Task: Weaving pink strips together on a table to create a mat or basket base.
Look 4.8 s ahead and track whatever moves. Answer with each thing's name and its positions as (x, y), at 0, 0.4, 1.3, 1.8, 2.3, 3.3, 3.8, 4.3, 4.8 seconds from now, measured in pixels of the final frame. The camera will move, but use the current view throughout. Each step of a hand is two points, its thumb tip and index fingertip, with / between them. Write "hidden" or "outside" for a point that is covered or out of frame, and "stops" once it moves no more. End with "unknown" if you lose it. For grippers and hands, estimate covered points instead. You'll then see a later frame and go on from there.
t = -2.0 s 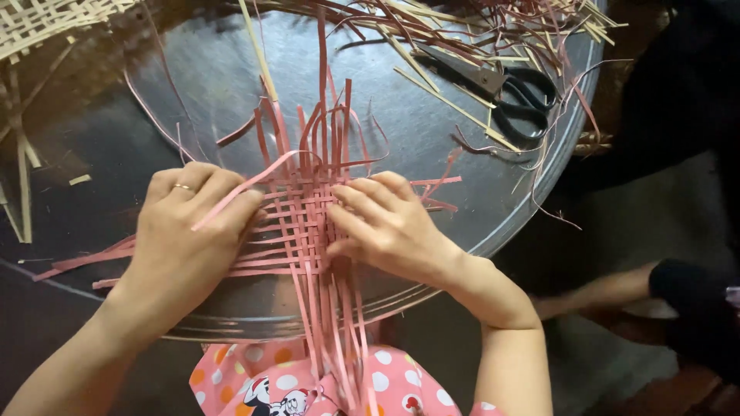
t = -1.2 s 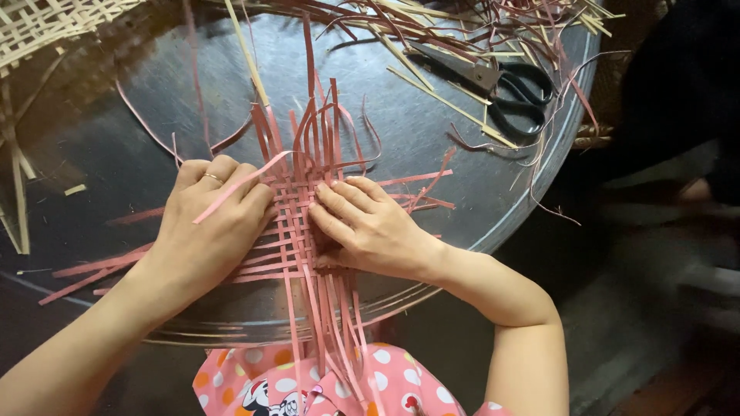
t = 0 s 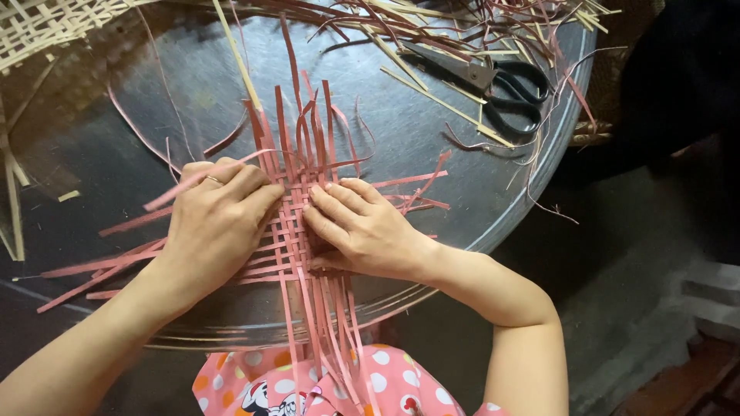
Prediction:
left hand: (277, 192)/(277, 196) (280, 197)/(272, 205) (303, 208)/(301, 175) (311, 215)/(299, 185) (257, 258)/(256, 245) (293, 318)/(287, 295) (292, 312)/(289, 300) (293, 308)/(287, 305) (252, 243)/(244, 237)

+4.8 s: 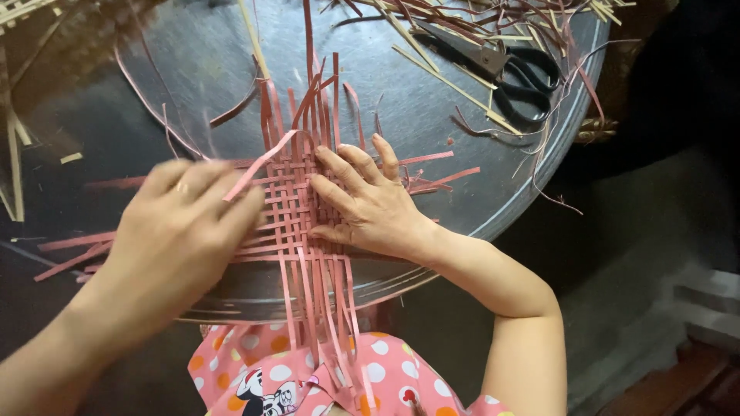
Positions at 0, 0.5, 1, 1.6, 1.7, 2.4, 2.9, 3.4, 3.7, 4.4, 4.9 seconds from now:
left hand: (261, 212)/(254, 206) (270, 157)/(259, 178) (276, 162)/(260, 180) (293, 177)/(277, 167) (292, 179)/(279, 165) (263, 155)/(252, 167) (259, 212)/(252, 209) (259, 223)/(263, 225) (269, 225)/(269, 225) (266, 228)/(275, 215) (257, 199)/(266, 207)

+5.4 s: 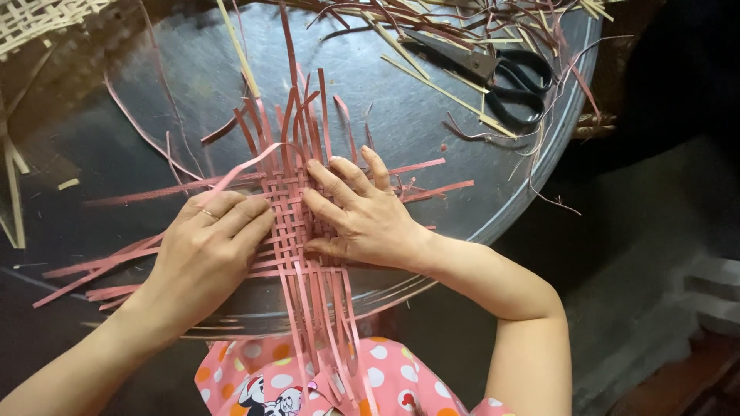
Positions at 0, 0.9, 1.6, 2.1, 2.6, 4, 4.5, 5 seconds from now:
woven pink strip mat: (294, 222) (291, 222) (318, 215) (321, 219) (321, 214) (313, 216) stops
left hand: (260, 222)/(271, 216) (270, 205)/(260, 200) (272, 249)/(277, 227) (339, 265)/(327, 260) (340, 259)/(331, 246) (311, 263)/(310, 259) (312, 253)/(305, 268) (327, 247)/(313, 247)
right hand: (300, 246)/(310, 195) (303, 244)/(302, 190) (391, 214)/(387, 198) (376, 241)/(377, 252) (372, 238)/(365, 242) (348, 251)/(349, 246) (344, 238)/(347, 245) (357, 234)/(351, 229)

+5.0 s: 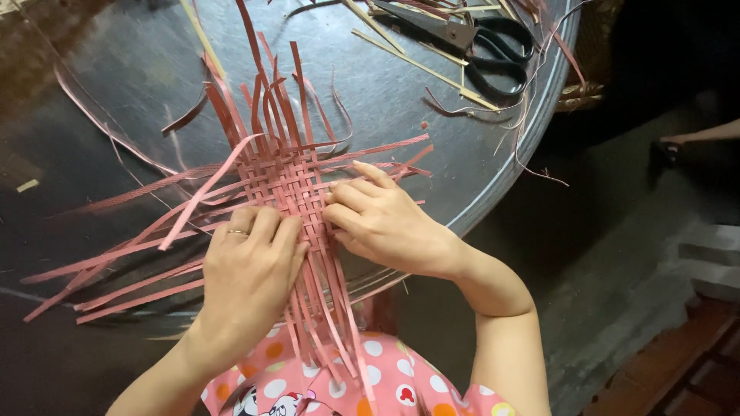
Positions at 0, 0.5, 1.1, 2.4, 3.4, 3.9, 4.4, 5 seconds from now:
woven pink strip mat: (289, 206) (290, 206) (290, 206) (291, 208) (285, 204) (289, 195) (303, 148) (310, 136)
left hand: (305, 238)/(291, 238) (287, 224)/(286, 243) (310, 262)/(291, 250) (288, 268)/(281, 248) (283, 262)/(275, 242) (313, 229)/(317, 170) (329, 188)/(328, 132) (324, 200)/(338, 173)
right hand: (337, 222)/(329, 217) (338, 215)/(342, 226) (343, 232)/(335, 224) (335, 236)/(327, 228) (310, 243)/(308, 236) (350, 249)/(344, 226) outside (426, 12)/outside

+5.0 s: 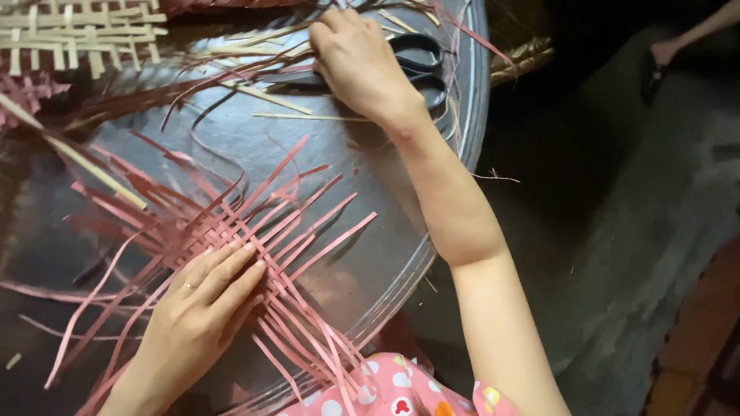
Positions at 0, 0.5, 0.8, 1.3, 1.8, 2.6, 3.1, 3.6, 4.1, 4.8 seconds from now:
woven pink strip mat: (220, 246) (218, 255) (200, 270) (147, 319) (147, 319) (224, 274) (225, 275) (229, 293) (237, 280) (239, 285)
long pink strip: hidden hidden hidden (210, 321) (135, 407) (117, 318) (109, 282) (100, 293) (89, 314) (116, 306)
left hand: (260, 294)/(263, 266) (262, 295)/(263, 271) (225, 314)/(235, 293) (190, 354)/(180, 321) outside/(131, 372) outside (152, 265)/(144, 260) (141, 271)/(140, 253) (187, 294)/(176, 271) (198, 286)/(176, 282)
right hand: (315, 65)/(322, 49) (300, 50)/(304, 50) (363, 33)/(346, 42) (189, 357)/(183, 347) (212, 334)/(191, 333) (216, 223)/(142, 231) (237, 341)/(216, 308) (219, 314)/(205, 297) (222, 251)/(203, 239) (222, 244)/(210, 246)

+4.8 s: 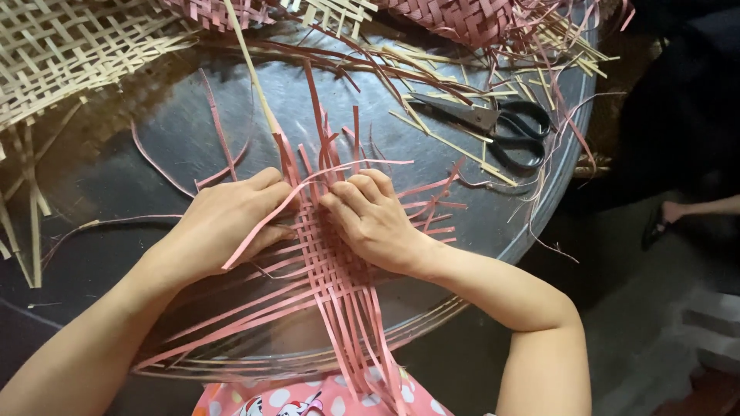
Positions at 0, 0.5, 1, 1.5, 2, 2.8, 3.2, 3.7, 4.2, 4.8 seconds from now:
woven pink strip mat: (326, 243) (332, 248) (331, 248) (334, 249) (336, 250) (342, 241) (331, 248) (351, 239) (322, 238) (321, 237)
long pink strip: (220, 214) (213, 198) (114, 159) (240, 153) (253, 187) (302, 163) (287, 163) (267, 163) (247, 163) (266, 184)
left hand: (290, 228)/(274, 217) (271, 214)/(276, 197) (109, 130)/(160, 126) (261, 148)/(279, 140) (292, 182)/(298, 192) (303, 169)/(315, 165) unknown
right hand: (333, 202)/(323, 199) (330, 222)/(327, 219) (319, 205)/(302, 188) (322, 203)/(302, 193) (321, 204)/(303, 189) (325, 185)/(308, 160) (328, 183)/(311, 181) (337, 182)/(328, 176) (304, 192)/(300, 189) (306, 186)/(293, 176)

